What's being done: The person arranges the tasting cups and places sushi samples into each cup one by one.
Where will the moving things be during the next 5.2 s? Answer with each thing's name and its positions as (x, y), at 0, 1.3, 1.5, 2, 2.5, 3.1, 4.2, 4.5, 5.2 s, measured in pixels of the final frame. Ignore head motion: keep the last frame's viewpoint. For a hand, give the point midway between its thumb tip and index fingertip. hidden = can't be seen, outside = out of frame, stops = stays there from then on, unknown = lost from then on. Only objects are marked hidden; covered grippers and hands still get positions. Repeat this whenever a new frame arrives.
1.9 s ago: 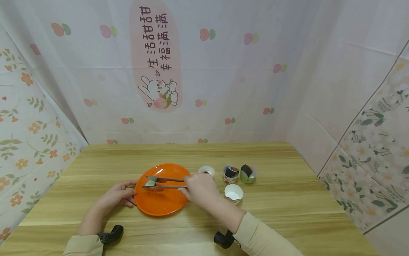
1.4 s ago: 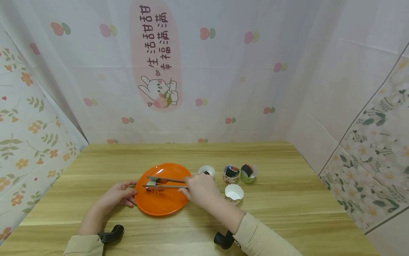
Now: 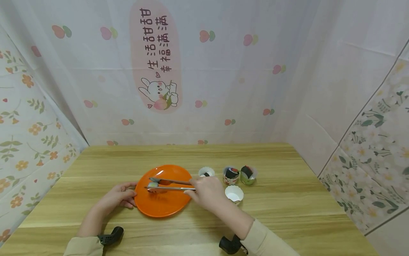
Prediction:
metal tongs: (180, 186) (190, 185) (194, 185) (201, 183) (207, 183) (216, 180) (241, 177) (248, 177) (260, 180)
green-topped sushi piece: (153, 186) (160, 185) (162, 184) (169, 181) (173, 181) (180, 179) (203, 178) (209, 177) (223, 180)
right hand: (189, 190) (199, 189) (202, 188) (211, 189) (218, 186) (228, 185) (253, 180) (261, 180) (273, 182)

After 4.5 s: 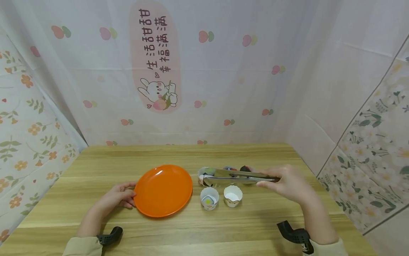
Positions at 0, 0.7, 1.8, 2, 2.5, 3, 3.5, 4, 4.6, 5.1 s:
metal tongs: (247, 176) (258, 180) (268, 185) (267, 186) (267, 183) (267, 176) (272, 166) (276, 164) (281, 163) (282, 164)
green-topped sushi piece: (208, 177) (221, 180) (233, 185) (233, 185) (232, 201) stops
right hand: (260, 180) (272, 182) (279, 188) (278, 188) (279, 186) (279, 180) (285, 172) (290, 171) (293, 172) (295, 176)

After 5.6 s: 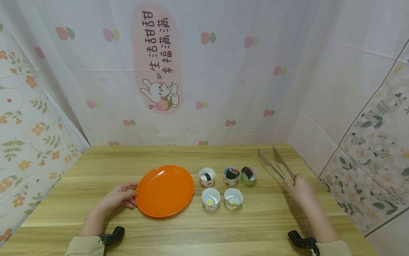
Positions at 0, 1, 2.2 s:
right hand: (293, 180) (288, 185) (285, 189)

